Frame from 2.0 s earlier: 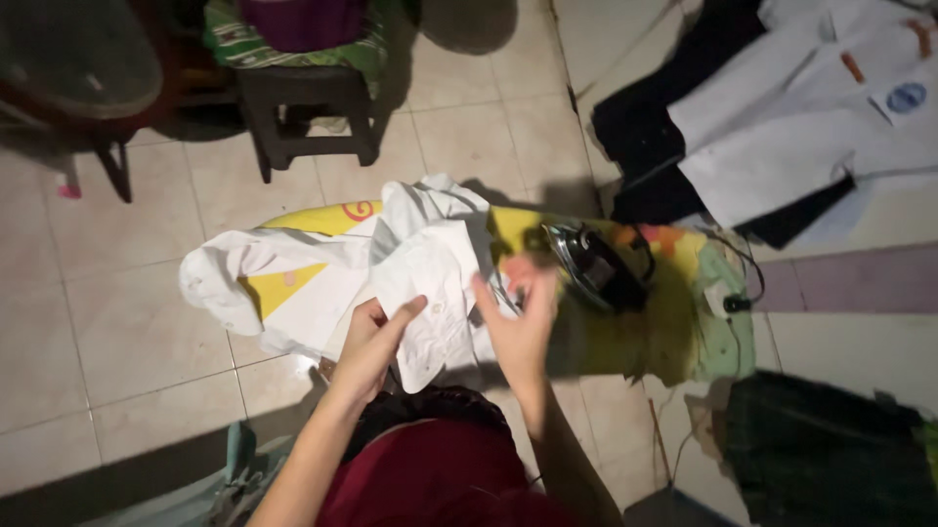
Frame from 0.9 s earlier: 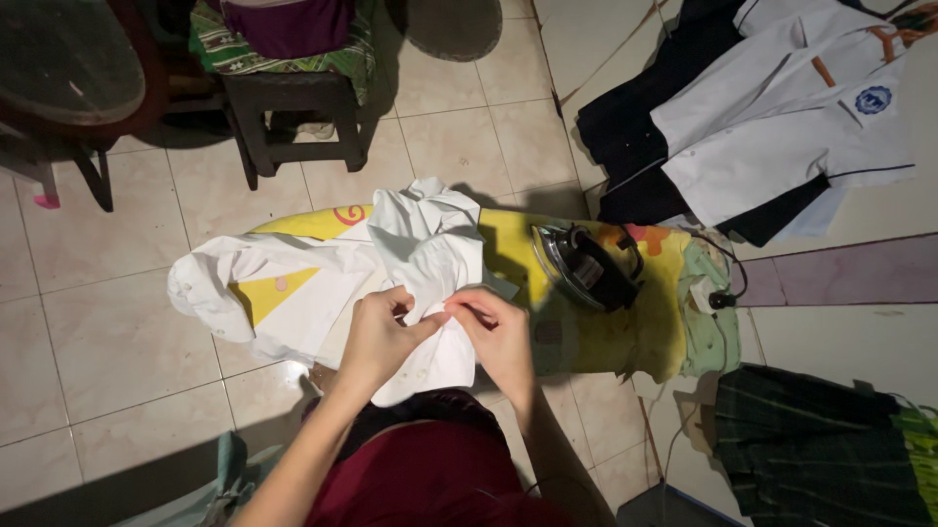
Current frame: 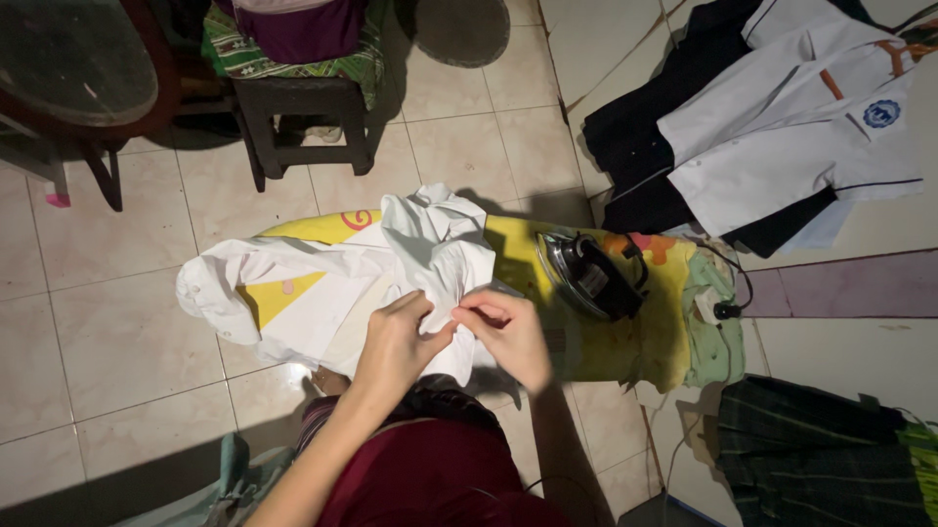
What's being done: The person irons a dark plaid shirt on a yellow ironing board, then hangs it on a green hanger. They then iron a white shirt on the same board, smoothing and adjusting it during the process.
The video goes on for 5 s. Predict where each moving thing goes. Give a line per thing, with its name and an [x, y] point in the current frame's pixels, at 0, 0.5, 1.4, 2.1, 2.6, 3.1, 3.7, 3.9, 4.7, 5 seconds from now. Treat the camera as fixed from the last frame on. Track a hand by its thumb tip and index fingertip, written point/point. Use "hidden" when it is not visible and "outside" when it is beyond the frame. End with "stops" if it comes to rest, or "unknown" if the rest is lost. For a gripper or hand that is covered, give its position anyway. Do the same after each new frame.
white long-sleeved shirt: [384, 281] [380, 282] [378, 283] [398, 286] [381, 296] [293, 332] [287, 341] [264, 377] [318, 453] [360, 460]
left hand: [449, 330]/[424, 319] [454, 320]/[435, 291] [453, 319]/[436, 314] [399, 307]/[401, 283] [318, 336]/[288, 308] [85, 425]/[98, 419] [136, 428]/[168, 409] [95, 447]/[136, 422] [238, 402]/[280, 389] [261, 404]/[316, 414]
right hand: [459, 317]/[459, 312] [452, 313]/[456, 311] [462, 307]/[467, 305] [502, 286]/[496, 290] [464, 285]/[491, 251] [334, 434]/[322, 414] [409, 291]/[408, 260] [395, 375]/[370, 364] [386, 423]/[392, 386] [416, 408]/[415, 394]

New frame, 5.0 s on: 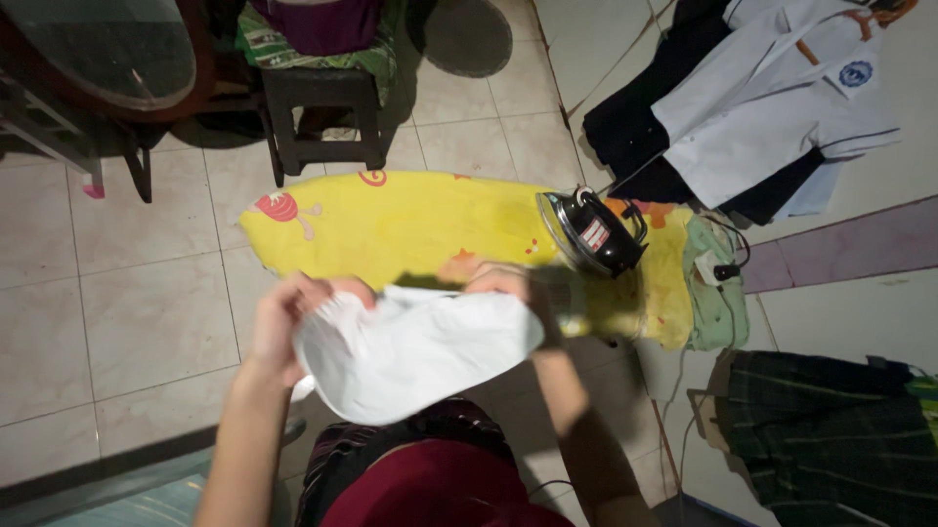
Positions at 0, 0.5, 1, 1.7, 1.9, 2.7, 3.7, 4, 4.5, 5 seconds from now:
white long-sleeved shirt: [410, 348] [406, 281] [430, 282] [423, 260] [424, 262] [420, 263] [422, 272] [424, 268] [422, 273] [416, 281]
black and silver clothes iron: [592, 233] [592, 233] [592, 233] [592, 233] [592, 233] [592, 233] [592, 233] [584, 224] [509, 255] [484, 254]
left hand: [326, 291]/[372, 304] [371, 284]/[373, 268] [390, 251]/[389, 252] [403, 228]/[385, 201] [397, 223]/[379, 205] [397, 225]/[387, 226] [382, 249]/[375, 253] [385, 242]/[380, 248] stops
right hand: [458, 308]/[457, 297] [465, 277]/[455, 266] [500, 266]/[493, 261] [455, 240]/[474, 230] [459, 240]/[477, 224] [443, 254]/[439, 234] [516, 204]/[515, 187] [573, 215]/[596, 212] [499, 249]/[511, 253] [458, 255]/[480, 256]

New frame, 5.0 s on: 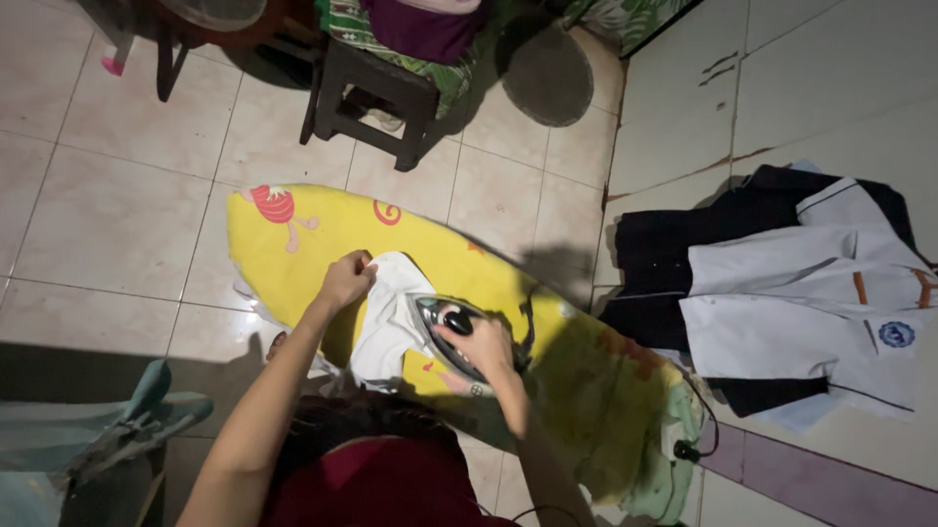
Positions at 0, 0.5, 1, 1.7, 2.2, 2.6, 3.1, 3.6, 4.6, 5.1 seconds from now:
black and silver clothes iron: [465, 337] [446, 320] [452, 331] [447, 318] [427, 299] [441, 316] [430, 289] [440, 310] stops
left hand: [374, 265]/[367, 269] [373, 272]/[369, 268] [372, 270]/[368, 268] [373, 266]/[370, 264] [368, 261]/[363, 260] [369, 257]/[362, 256] [368, 258]/[362, 260] [366, 256]/[360, 259] [359, 251]/[356, 254] [357, 258]/[355, 261]
right hand: [438, 326]/[461, 332] [419, 305]/[445, 320] [427, 318]/[450, 328] [423, 305]/[444, 314] [399, 289]/[427, 300] [415, 305]/[443, 318] [405, 270]/[430, 287] [413, 304]/[439, 315] [410, 310]/[432, 310] [413, 300]/[437, 313]

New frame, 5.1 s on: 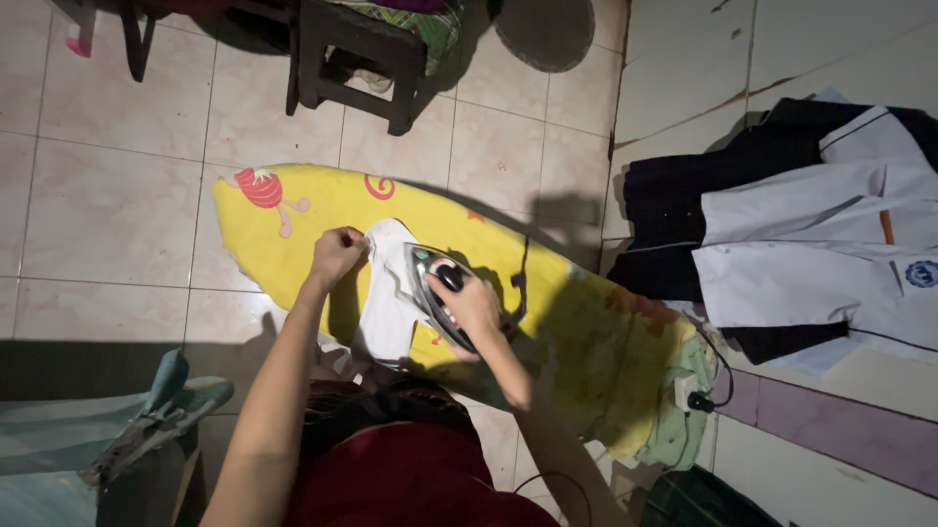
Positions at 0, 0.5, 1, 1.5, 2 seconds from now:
black and silver clothes iron: [453, 296] [478, 308] [452, 278] [440, 271] [440, 261]
right hand: [427, 283]/[452, 292] [456, 296]/[482, 309] [424, 262]/[449, 276] [411, 256]/[440, 272] [409, 250]/[439, 266]

